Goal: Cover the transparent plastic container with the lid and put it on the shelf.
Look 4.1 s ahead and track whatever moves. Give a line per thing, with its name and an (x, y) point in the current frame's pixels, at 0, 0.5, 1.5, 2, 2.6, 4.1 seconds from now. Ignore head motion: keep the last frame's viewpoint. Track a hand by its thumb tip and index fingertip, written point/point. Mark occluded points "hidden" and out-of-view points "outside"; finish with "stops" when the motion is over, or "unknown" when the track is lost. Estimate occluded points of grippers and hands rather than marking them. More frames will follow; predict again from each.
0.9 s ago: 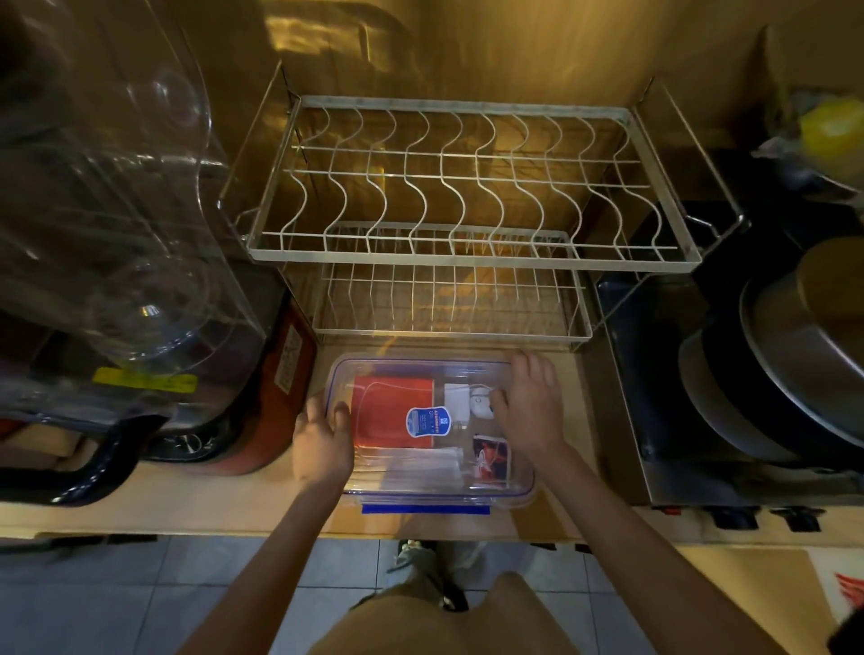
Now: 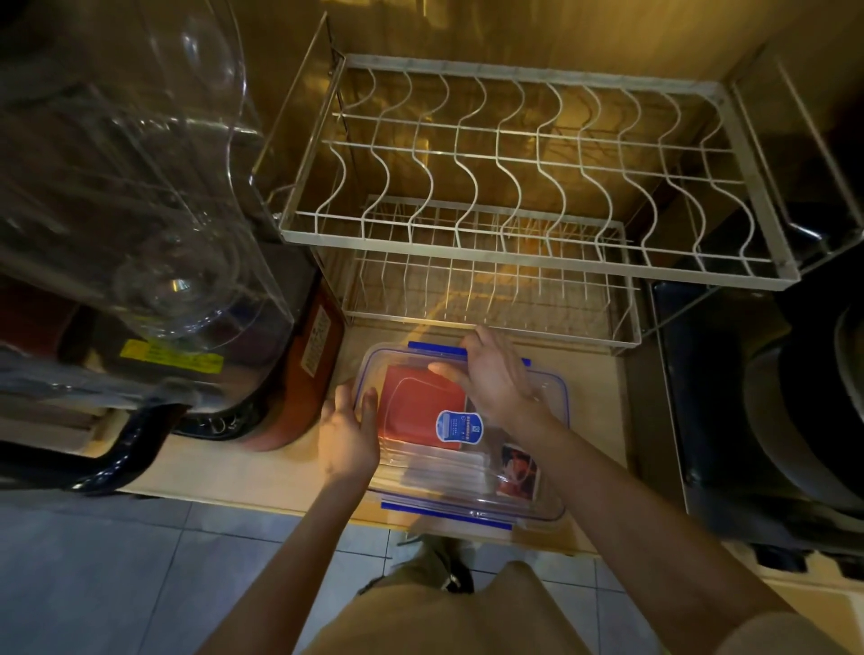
transparent plastic container with blue-clip lid: (459, 434) (459, 437) (459, 432) (457, 434) (467, 457) (483, 91)
left hand: (367, 392)/(354, 391) (369, 392)/(354, 384) (371, 393)/(356, 386) (370, 392)/(350, 382) (383, 397)/(363, 388) (501, 20)/(469, 37)
right hand: (432, 363)/(463, 341) (442, 425)/(453, 385) (458, 520)/(451, 476) (530, 435)/(580, 405) (577, 453)/(581, 445) (658, 28)/(632, 70)

